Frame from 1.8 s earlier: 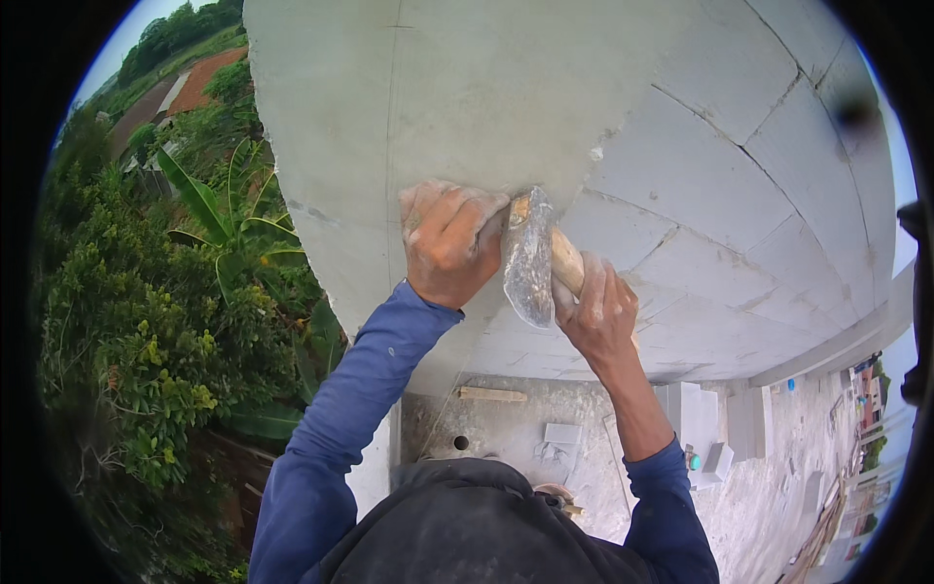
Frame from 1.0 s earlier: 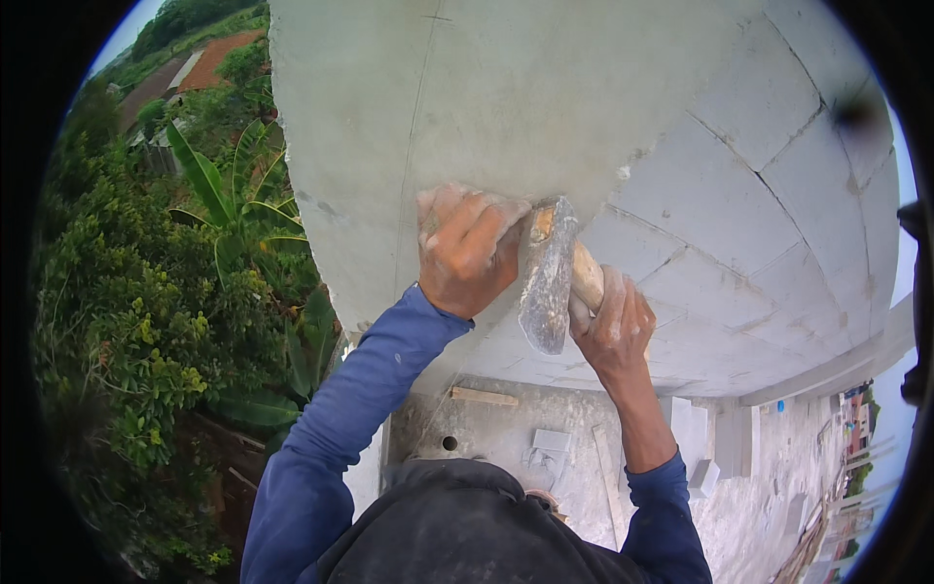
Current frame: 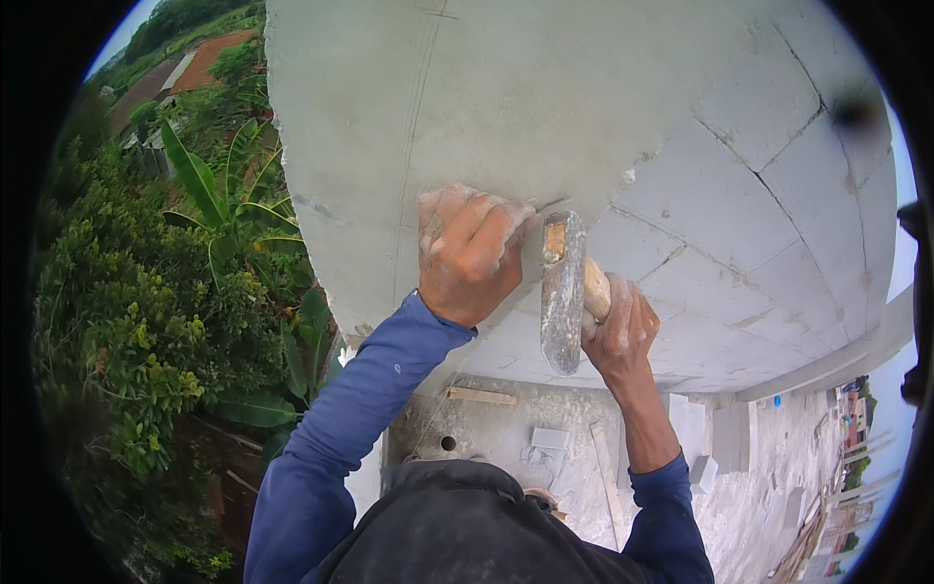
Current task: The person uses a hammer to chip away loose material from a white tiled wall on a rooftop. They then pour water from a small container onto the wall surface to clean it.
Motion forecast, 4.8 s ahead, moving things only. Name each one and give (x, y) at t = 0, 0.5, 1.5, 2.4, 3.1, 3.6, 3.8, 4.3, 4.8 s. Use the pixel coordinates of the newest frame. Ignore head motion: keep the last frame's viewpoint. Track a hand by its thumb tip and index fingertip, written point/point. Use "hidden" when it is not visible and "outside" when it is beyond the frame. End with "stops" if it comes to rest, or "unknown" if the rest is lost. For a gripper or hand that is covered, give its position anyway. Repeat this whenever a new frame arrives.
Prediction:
hatchet hammer with wooden handle: (581, 288) (602, 293) (589, 287) (555, 378) (514, 394) (469, 376) (442, 364) (427, 349) (433, 356)
metal nail: (549, 204) (549, 207) (541, 214) hidden (379, 310) (386, 312) (390, 312) hidden hidden
left hand: (517, 224)/(523, 213) (528, 222)/(526, 217) (529, 225)/(523, 215) (383, 341)/(393, 333) (393, 314)/(398, 316) (390, 314)/(398, 315) (391, 311)/(400, 313) (387, 309)/(397, 307) (388, 313)/(400, 316)
right hand: (578, 290)/(608, 270) (587, 303)/(619, 283) (574, 300)/(607, 281) (531, 396)/(542, 378) (508, 408)/(518, 388) (476, 393)/(482, 362) (452, 385)/(457, 350) (438, 365)/(449, 338) (444, 374)/(452, 343)

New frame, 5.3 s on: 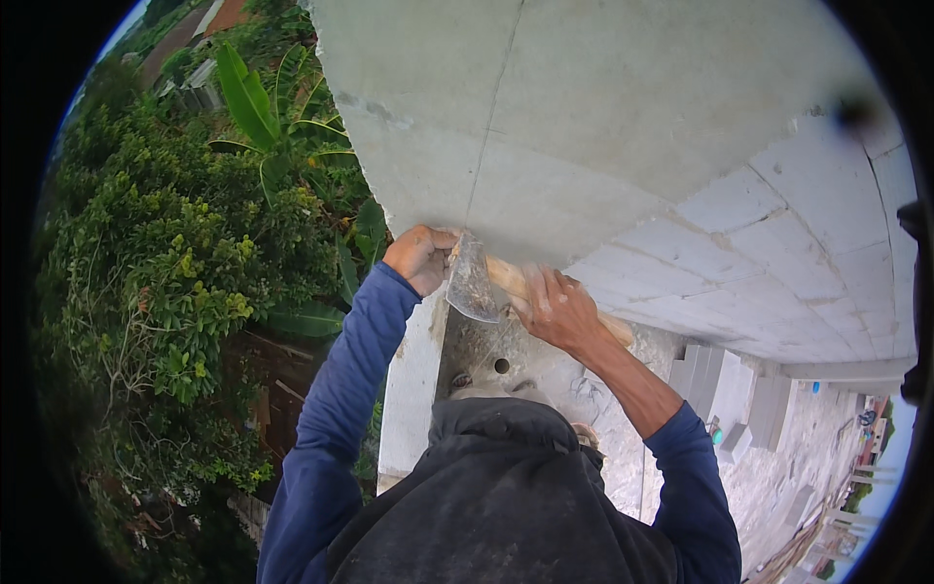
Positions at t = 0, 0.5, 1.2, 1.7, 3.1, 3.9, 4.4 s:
hatchet hammer with wooden handle: (505, 277) (493, 281) (500, 278) (498, 275) (500, 274) (498, 271) (540, 288)
right hand: (518, 301)/(530, 264) (509, 311)/(525, 275) (513, 311)/(529, 274) (512, 309)/(528, 273) (514, 300)/(528, 267) (508, 298)/(526, 269) (538, 315)/(550, 290)

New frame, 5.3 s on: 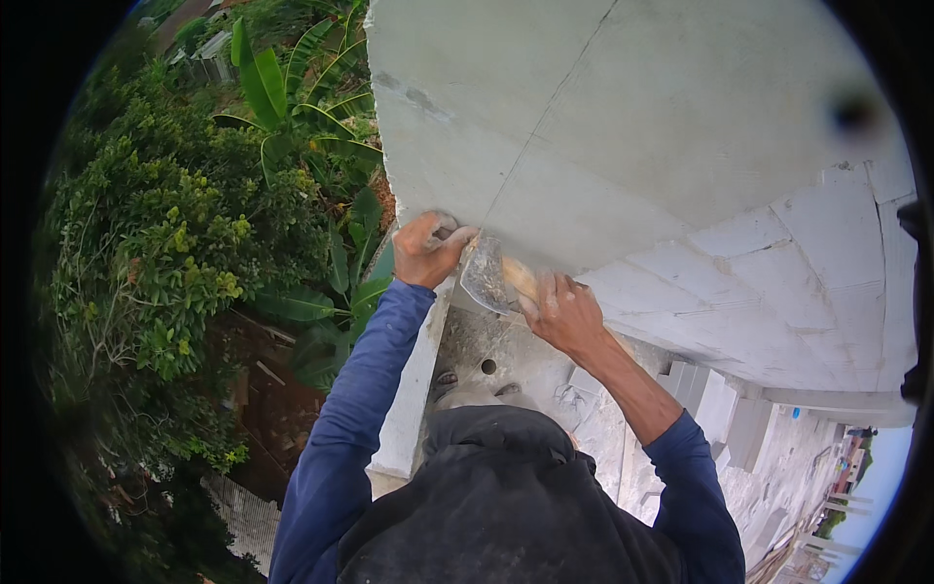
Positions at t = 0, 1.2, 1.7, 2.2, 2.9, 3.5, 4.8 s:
hatchet hammer with wooden handle: (515, 277) (542, 391) (541, 443) (534, 472) (468, 573) outside outside
metal nail: (442, 234) (417, 296) hidden hidden hidden hidden hidden
left hand: (473, 227)/(452, 226) (436, 291)/(423, 286) (455, 494)/(449, 494) (460, 546)/(462, 546) outside outside outside
right hand: (525, 303)/(543, 275) (536, 406)/(554, 394) (546, 461)/(549, 440) (544, 486)/(539, 470) (486, 573)/(473, 567) outside outside

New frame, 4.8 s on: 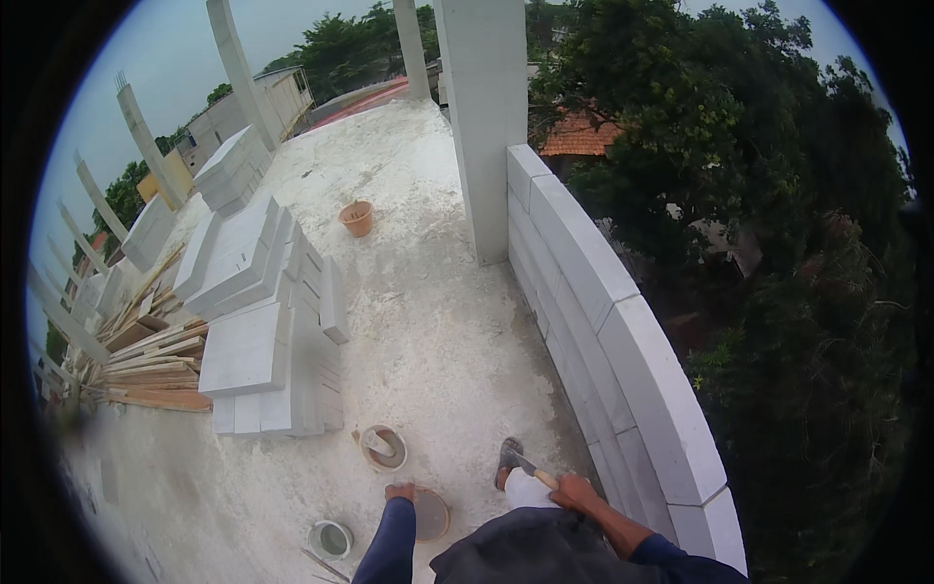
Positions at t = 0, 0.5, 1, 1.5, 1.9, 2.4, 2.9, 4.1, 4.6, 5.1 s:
hatchet hammer with wooden handle: (543, 476) (496, 317) (499, 239) (551, 183) (550, 195) (551, 198) (552, 198) (528, 115) (518, 120) (503, 132)
left hand: (411, 482)/(409, 487) (407, 421)/(402, 424) (424, 233)/(423, 237) (492, 162)/(494, 170) (503, 155)/(505, 166) (508, 162)/(509, 167) (506, 159)/(507, 161) (502, 119)/(504, 122) stops
right hand: (551, 493)/(562, 487) (505, 327)/(512, 327) (490, 245)/(504, 250) (541, 186)/(547, 191) (540, 195)/(546, 201) (540, 197)/(548, 205) (541, 198)/(546, 204) (516, 115)/(523, 119) (509, 120)/(516, 119) (499, 133)/(504, 129)

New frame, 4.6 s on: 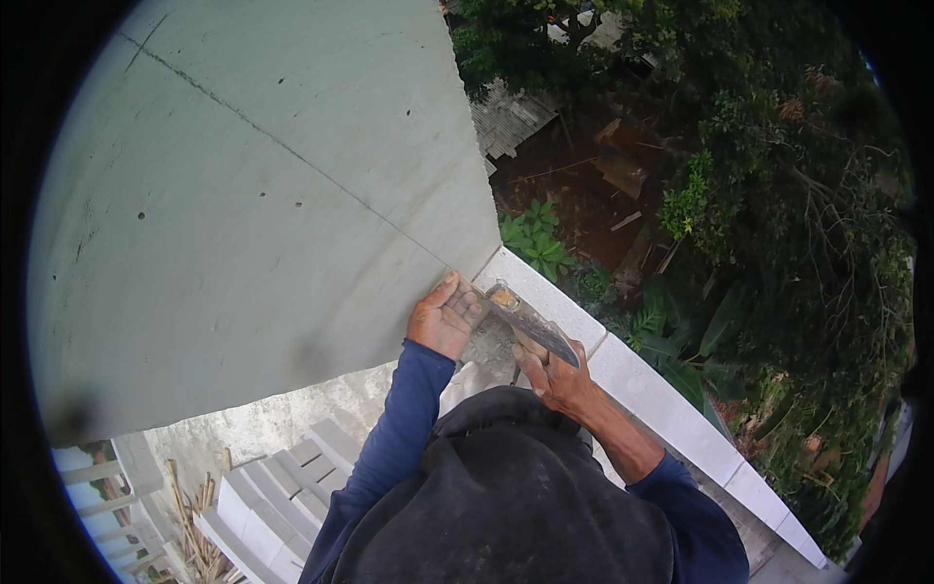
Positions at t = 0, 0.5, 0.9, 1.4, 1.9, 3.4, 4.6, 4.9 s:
hatchet hammer with wooden handle: (534, 334) (489, 334) (481, 321) (483, 315) (491, 321) (483, 318) (576, 466) (562, 534)
left hand: (450, 278)/(455, 276) (441, 277)/(453, 278) (441, 276)/(452, 278) (440, 276)/(449, 278) (440, 276)/(452, 275) (437, 278)/(451, 270) (545, 351)/(550, 349) (592, 383)/(593, 377)
right hand: (517, 354)/(525, 330) (483, 343)/(486, 326) (478, 339)/(488, 310) (477, 331)/(480, 318) (483, 338)/(487, 319) (479, 338)/(479, 316) (558, 461)/(579, 454) (547, 529)/(561, 531)

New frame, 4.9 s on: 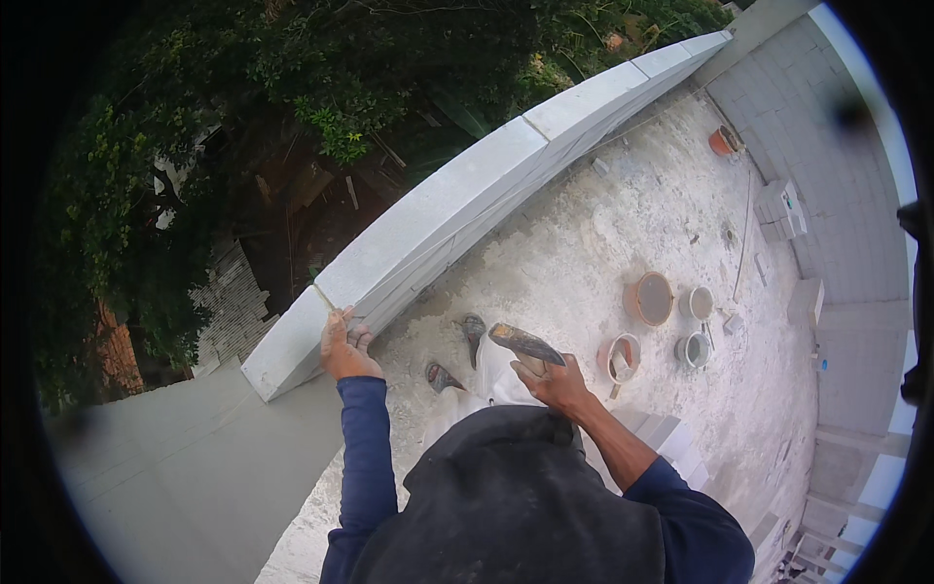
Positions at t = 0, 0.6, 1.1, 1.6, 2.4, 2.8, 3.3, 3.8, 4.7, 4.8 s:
hatchet hammer with wooden handle: (530, 356) (667, 287) (715, 209) (741, 190) (761, 120) (760, 116) (760, 94) (748, 53) (731, 33) (731, 33)
left hand: (332, 316)/(339, 310) (537, 155)/(520, 161) (627, 85)/(616, 87) (688, 67)/(682, 69) (718, 52)/(715, 54) (734, 48)/(732, 49) (741, 38)/(739, 40) (750, 30)/(748, 34) (740, 29)/(738, 33) (740, 30)/(738, 34)
right hand: (518, 374)/(526, 357) (643, 303)/(648, 305) (696, 224)/(699, 230) (725, 200)/(726, 211) (752, 128)/(754, 135) (752, 126)/(754, 131) (754, 101)/(755, 105) (738, 46)/(737, 49) (728, 45)/(727, 45) (738, 52)/(737, 54)

